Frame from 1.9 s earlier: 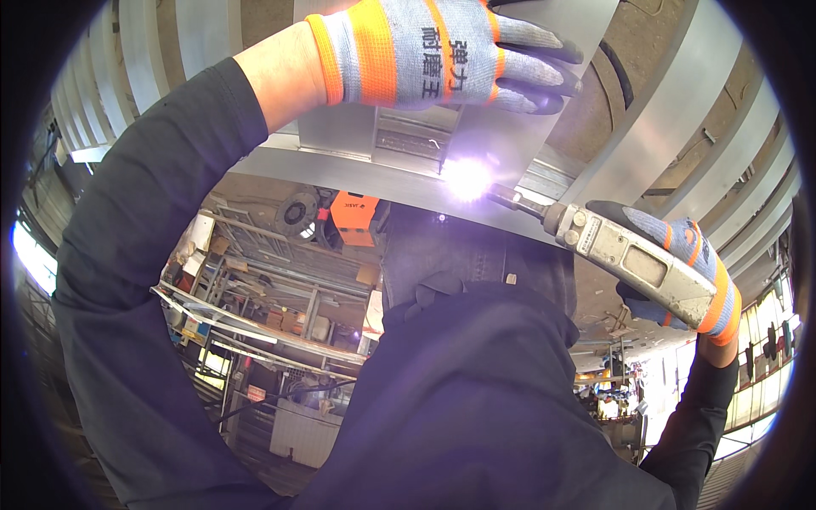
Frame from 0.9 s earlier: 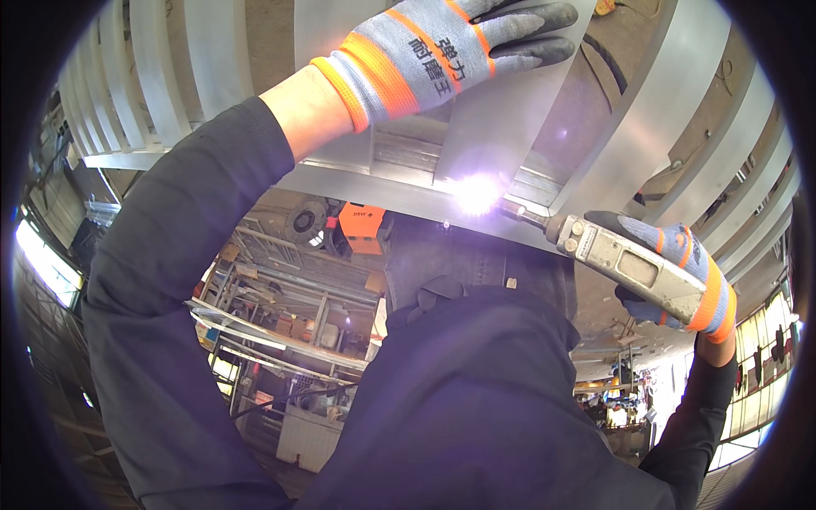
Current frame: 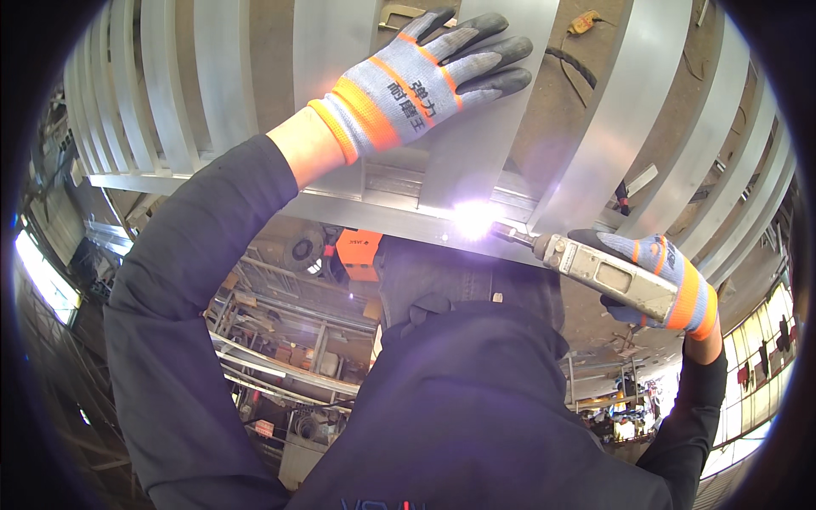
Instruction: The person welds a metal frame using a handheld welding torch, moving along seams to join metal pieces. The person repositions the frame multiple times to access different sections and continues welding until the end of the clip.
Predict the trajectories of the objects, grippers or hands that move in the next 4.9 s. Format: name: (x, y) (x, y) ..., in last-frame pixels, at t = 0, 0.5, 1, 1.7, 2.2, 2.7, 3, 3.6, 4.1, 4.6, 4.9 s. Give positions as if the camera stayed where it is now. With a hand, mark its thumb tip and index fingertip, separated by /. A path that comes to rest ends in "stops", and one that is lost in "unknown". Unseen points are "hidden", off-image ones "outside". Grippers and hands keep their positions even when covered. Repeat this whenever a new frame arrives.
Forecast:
handheld welding torch: (594, 269) (561, 275) (670, 489) (749, 354) (680, 307) (629, 284) (623, 282) (620, 285) (632, 289) (647, 312) (648, 309)
left hand: (473, 22)/(544, 37) (403, 104)/(453, 83) (440, 68)/(495, 44) (500, 131)/(568, 132) (502, 193)/(567, 174) (507, 186)/(566, 173) (512, 187)/(569, 170) (517, 185)/(572, 173) (521, 190)/(575, 170) (534, 198)/(577, 187) (507, 205)/(571, 195)
right hand: (616, 300)/(580, 243) (575, 316)/(571, 238) (620, 496)/(695, 483) (726, 410)/(756, 340) (682, 348)/(679, 281) (646, 317)/(631, 256) (641, 315)/(624, 257) (635, 321)/(620, 259) (644, 330)/(631, 266) (654, 338)/(644, 281) (654, 334)/(641, 276)

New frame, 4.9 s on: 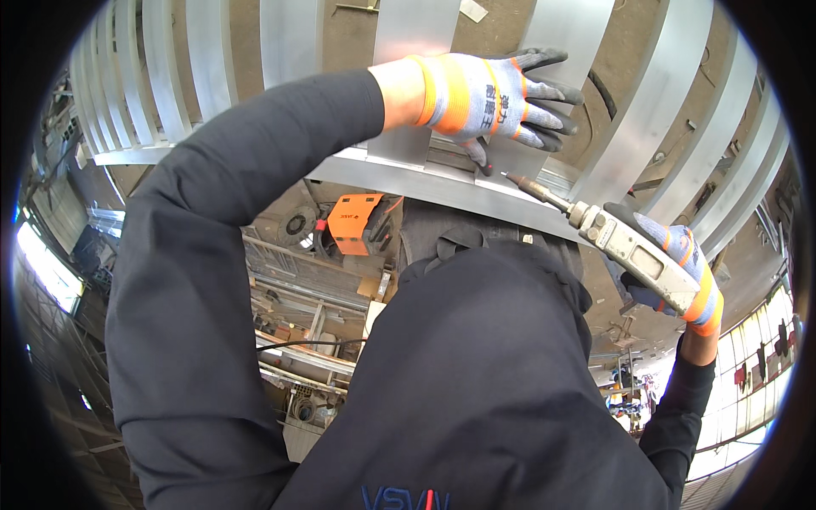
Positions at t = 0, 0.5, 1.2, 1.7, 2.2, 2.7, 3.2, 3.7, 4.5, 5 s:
handheld welding torch: (622, 246) (620, 243) (617, 242) (621, 239) (644, 240) (651, 241) (656, 240) (652, 244) (753, 273) (770, 296)
left hand: (484, 154)/(544, 145) (479, 151)/(535, 145) (489, 145)/(543, 148) (485, 145)/(543, 143) (472, 155)/(540, 140) (470, 148)/(532, 141) (478, 145)/(524, 139) (475, 153)/(536, 144) (472, 158)/(539, 140) (469, 151)/(542, 137)
right hand: (632, 274)/(611, 212) (630, 275)/(610, 213) (627, 274)/(606, 211) (629, 270)/(609, 208) (639, 272)/(630, 211) (652, 263)/(634, 210) (648, 272)/(645, 211) (647, 263)/(634, 210) (717, 312)/(716, 285) (730, 323)/(740, 299)

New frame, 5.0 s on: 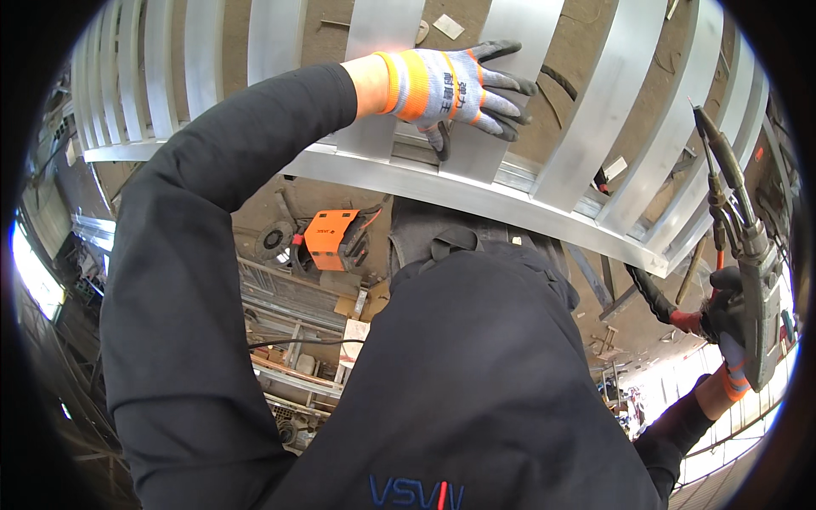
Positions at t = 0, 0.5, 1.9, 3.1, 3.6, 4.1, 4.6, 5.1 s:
handheld welding torch: (755, 270) (734, 247) (554, 197) (560, 201) (563, 204) (569, 206) (573, 210) (577, 214)
left hand: (437, 149)/(507, 134) (480, 84)/(512, 75) (484, 92)/(518, 77) (465, 78)/(515, 60) (462, 68)/(512, 40) (456, 59)/(507, 50) (483, 75)/(517, 71) (475, 87)/(512, 79)
right hand: (714, 305)/(723, 280) (718, 299)/(723, 243) (577, 232)/(542, 173) (582, 232)/(547, 181) (586, 234)/(550, 185) (589, 237)/(557, 188) (591, 239)/(560, 190) (598, 245)/(565, 196)

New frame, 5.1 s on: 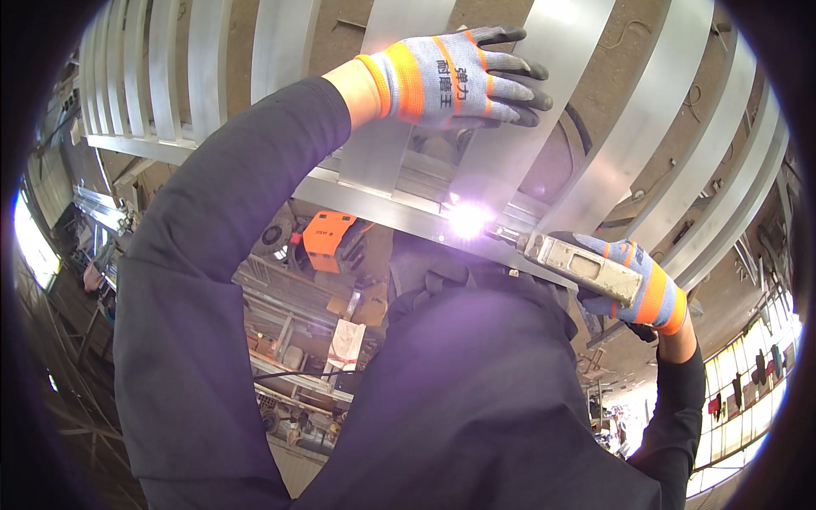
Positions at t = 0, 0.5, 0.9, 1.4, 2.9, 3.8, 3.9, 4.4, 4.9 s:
handheld welding torch: (574, 264) (576, 267) (580, 271) (585, 273) (654, 303) outside (718, 480) (691, 340) (655, 311)
left hand: (488, 123)/(528, 119) (489, 122)/(527, 119) (492, 122)/(529, 119) (487, 116)/(535, 115) (482, 106)/(527, 99) (515, 149)/(559, 131) (532, 167)/(576, 152) (524, 212)/(561, 203) (548, 220)/(588, 230)
right hand: (591, 296)/(565, 245) (594, 296)/(569, 248) (594, 307)/(575, 250) (596, 304)/(576, 253) (642, 324)/(655, 264) outside/(679, 506) (682, 486)/(706, 472) (685, 365)/(691, 313) (657, 329)/(643, 284)

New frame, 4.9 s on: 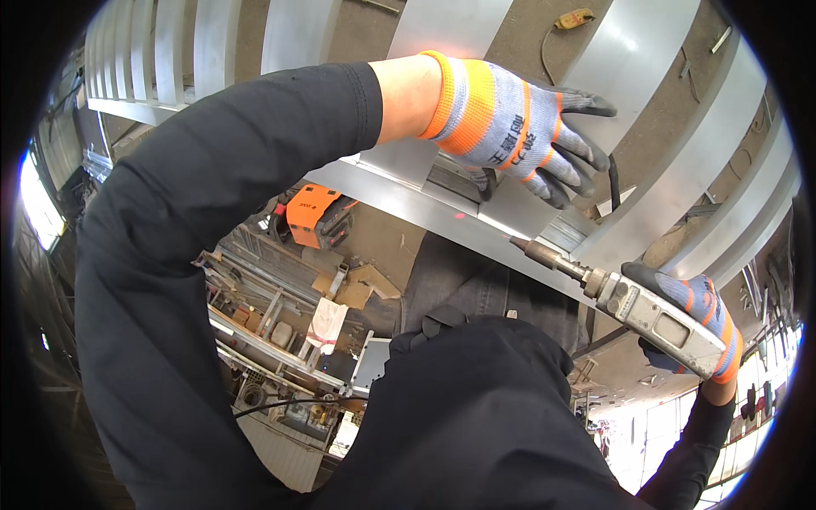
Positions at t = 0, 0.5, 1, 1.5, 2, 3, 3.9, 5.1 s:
handheld welding torch: (644, 314) (636, 301) (625, 284) (656, 350) (656, 352) (656, 355) (658, 355) (662, 354)
left hand: (502, 179)/(557, 196) (527, 171)/(565, 193) (534, 187)/(569, 199) (575, 219)/(600, 230) (579, 242)/(609, 251) (587, 272)/(630, 266) (655, 92)/(676, 170) (641, 159)/(667, 128)
right hand: (644, 340)/(628, 274) (637, 334)/(619, 265) (633, 323)/(615, 253) (657, 385)/(645, 316) (657, 383)/(645, 314) (649, 389)/(641, 314) (657, 376)/(641, 317) (659, 385)/(648, 326)

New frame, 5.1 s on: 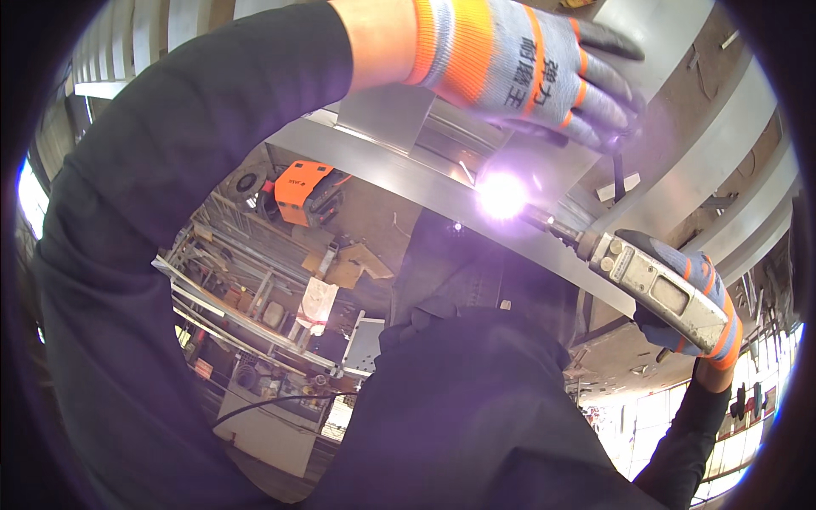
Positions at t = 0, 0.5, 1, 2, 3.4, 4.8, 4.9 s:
handheld welding torch: (644, 279) (634, 269) (635, 268) (638, 268) (707, 373) (691, 493) (700, 488)
left hand: (581, 65)/(614, 52) (533, 60)/(579, 48) (532, 49)/(576, 47) outside/(591, 9) (557, 156)/(627, 160) (590, 141)/(636, 147) (589, 139)/(638, 141)
right hand: (644, 312)/(626, 250) (643, 297)/(627, 231) (635, 294)/(621, 229) (635, 303)/(623, 233) (695, 385)/(714, 336) (667, 501)/(687, 479) (677, 496)/(692, 480)

